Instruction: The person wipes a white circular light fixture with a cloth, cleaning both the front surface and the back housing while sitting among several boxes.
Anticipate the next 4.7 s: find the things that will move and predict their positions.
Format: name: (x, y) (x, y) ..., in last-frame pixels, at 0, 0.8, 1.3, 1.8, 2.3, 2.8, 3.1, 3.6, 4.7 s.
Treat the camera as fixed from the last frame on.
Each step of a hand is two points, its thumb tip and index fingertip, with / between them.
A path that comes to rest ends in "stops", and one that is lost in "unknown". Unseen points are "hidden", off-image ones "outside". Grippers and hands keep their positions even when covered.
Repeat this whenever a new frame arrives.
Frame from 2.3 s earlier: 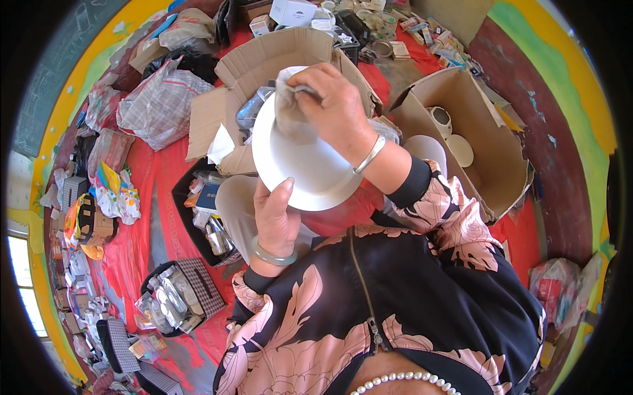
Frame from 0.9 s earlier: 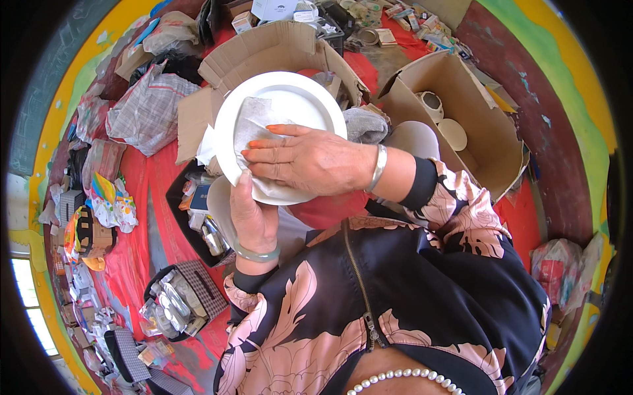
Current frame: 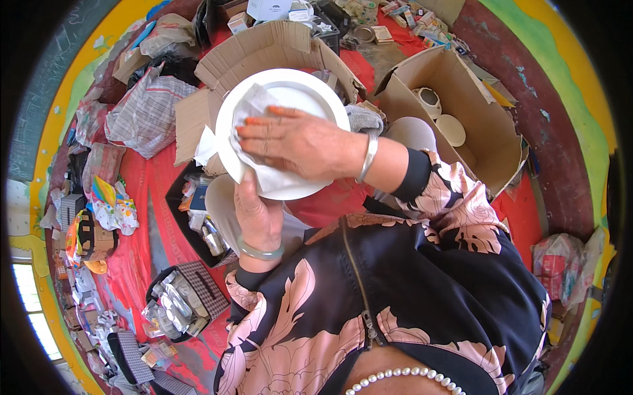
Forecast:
white round light fixture: (283, 133) (255, 137) (253, 136) (287, 137) (305, 145) (275, 131) (293, 132) (275, 136) (279, 139)
grayish-white wiping cloth: (261, 141) (315, 142) (309, 139) (282, 102) (258, 153) (338, 71) (274, 119) (293, 116) (315, 101)
left hand: (243, 174)/(248, 150) (223, 178)/(227, 153) (219, 180)/(222, 154) (250, 179)/(249, 151) (264, 175)/(268, 154) (231, 168)/(239, 146) (249, 163)/(258, 140) (234, 167)/(243, 147) (234, 174)/(239, 150)
right hand: (274, 159)/(246, 142) (325, 152)/(305, 144) (324, 157)/(304, 124) (303, 110)/(283, 68) (286, 147)/(242, 133) (352, 56)/(337, 44) (272, 107)/(261, 100) (324, 148)/(317, 152) (323, 108)/(314, 75)

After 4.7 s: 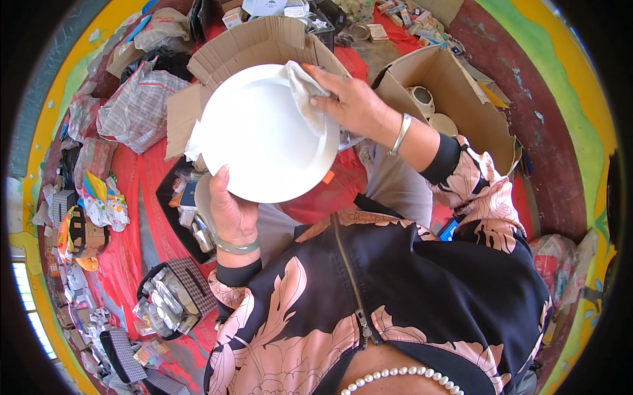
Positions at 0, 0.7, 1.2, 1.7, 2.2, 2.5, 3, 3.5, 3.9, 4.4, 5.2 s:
white round light fixture: (270, 133) (272, 96) (250, 111) (284, 121) (300, 123) (284, 123) (312, 136) (281, 126) (289, 92) (279, 109) (283, 121)
grayish-white wiping cloth: (307, 96) (327, 74) (324, 90) (300, 69) (246, 89) (313, 66) (246, 129) (335, 89) (344, 76) (333, 110) (282, 87)
left hand: (223, 169)/(229, 145) (226, 185)/(239, 134) (239, 153)/(242, 131) (285, 164)/(275, 137) (278, 166)/(270, 140) (277, 170)/(267, 139) (290, 176)/(279, 145) (258, 170)/(253, 142) (212, 154)/(217, 143) (215, 124)/(243, 102) (248, 139)/(261, 114)
right hand: (315, 103)/(307, 69) (330, 71)/(320, 68) (328, 93)/(322, 88) (302, 91)/(307, 54) (257, 145)/(232, 103) (318, 80)/(319, 50) (268, 140)/(243, 122) (329, 90)/(325, 81) (340, 81)/(342, 68) (334, 150)/(319, 133) (290, 154)/(262, 132)

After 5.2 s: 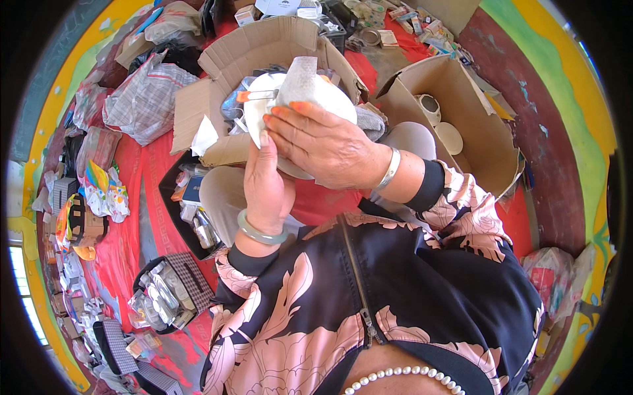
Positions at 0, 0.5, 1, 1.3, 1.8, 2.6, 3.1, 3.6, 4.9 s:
white round light fixture: (297, 120) (276, 124) (295, 129) (294, 128) (294, 116) (326, 136) (323, 146) (322, 152) (318, 147)
grayish-white wiping cloth: (298, 87) (306, 121) (293, 87) (311, 84) (336, 116) (339, 95) (337, 118) (326, 109) (337, 139)
left hand: (261, 136)/(274, 112) (230, 139)/(249, 115) (262, 141)/(272, 115) (254, 143)/(266, 121) (251, 142)/(260, 117) (285, 150)/(293, 131) (285, 155)/(292, 137) (285, 154)/(294, 135) (275, 149)/(289, 134)
right hand: (301, 154)/(276, 129) (313, 174)/(282, 157) (297, 119)/(285, 94) (300, 136)/(281, 113) (340, 113)/(347, 72) (354, 94)/(350, 83) (334, 108)/(314, 98) (332, 106)/(321, 88) (346, 135)/(337, 138)

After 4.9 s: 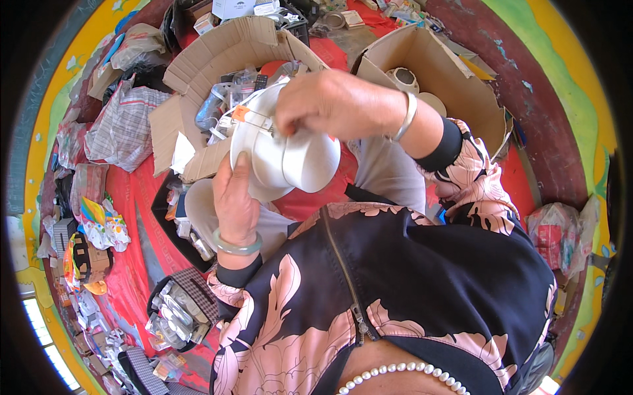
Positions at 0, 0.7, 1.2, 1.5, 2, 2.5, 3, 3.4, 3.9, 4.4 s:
white round light fixture: (284, 144) (250, 138) (267, 149) (273, 152) (272, 153) (263, 150) (241, 137) (255, 132) (256, 136) (252, 131)
grayish-white wiping cloth: (297, 133) (362, 48) (300, 112) (296, 105) (319, 129) (268, 76) (327, 108) (283, 103) (274, 96) (256, 155)
left hand: (240, 155)/(253, 136) (199, 174)/(205, 150) (212, 174)/(220, 147) (218, 175)/(223, 147) (220, 177)/(229, 151) (207, 185)/(215, 155) (196, 178)/(197, 154) (219, 169)/(226, 148) (221, 163)/(223, 144) (219, 160)/(219, 141)
right hand: (306, 127)/(296, 133) (383, 34)/(373, 20) (293, 112)/(283, 102) (287, 108)/(276, 96) (327, 128)/(308, 126) (300, 79)/(284, 72) (341, 103)/(330, 93) (304, 108)/(285, 101) (282, 140)/(272, 133) (285, 177)/(273, 172)

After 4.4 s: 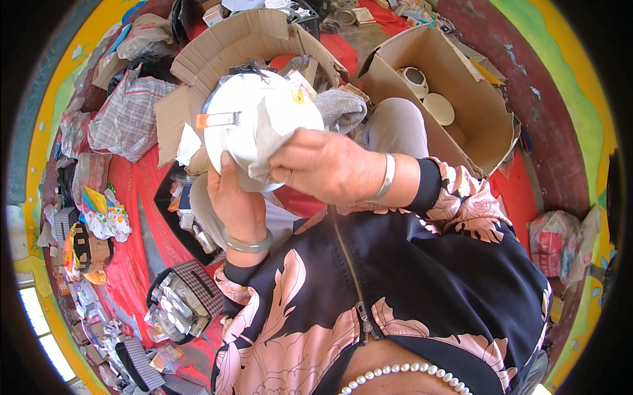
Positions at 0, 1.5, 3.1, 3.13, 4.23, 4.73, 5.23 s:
white round light fixture: (262, 125) (255, 126) (252, 135) (252, 134) (234, 123) stops
grayish-white wiping cloth: (267, 150) (276, 78) (272, 74) (272, 74) (275, 88) (278, 93) (293, 101)
left hand: (228, 154)/(228, 134) (220, 160)/(220, 136) (213, 159)/(231, 139) stops
right hand: (297, 174)/(284, 168) (290, 130)/(268, 104) (284, 82)/(263, 76) (284, 83)/(263, 77) (286, 105)/(270, 83) (292, 109)/(273, 89) (290, 93)/(274, 78)

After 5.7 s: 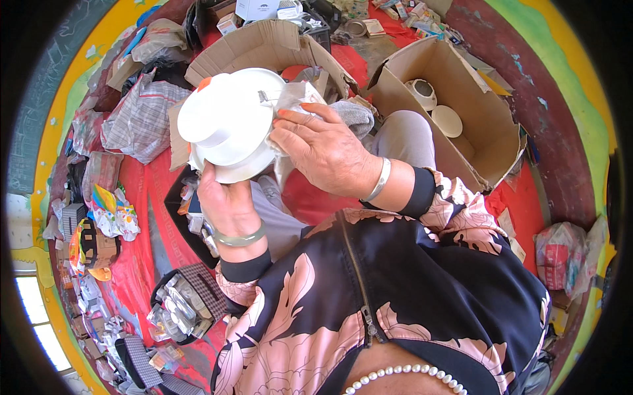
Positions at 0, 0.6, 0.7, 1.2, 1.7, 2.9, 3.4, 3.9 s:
white round light fixture: (233, 122) (233, 113) (236, 109) (246, 112) (251, 125) (261, 123) (259, 125) (255, 128)
grayish-white wiping cloth: (294, 111) (285, 140) (263, 167) (282, 172) (281, 164) (266, 172) (306, 98) (278, 115)
left hand: (214, 153)/(215, 135) (197, 146)/(209, 122) (203, 143)/(219, 115) (212, 145)/(223, 116) (228, 148)/(235, 130) (244, 160)/(237, 143) (219, 158)/(226, 134) (223, 163)/(227, 140)
right hand: (297, 146)/(278, 127) (288, 166)/(272, 148) (276, 177)/(256, 162) (291, 161)/(278, 153) (282, 140)/(271, 136) (273, 169)/(259, 165) (322, 103)/(293, 84) (275, 130)/(261, 94)

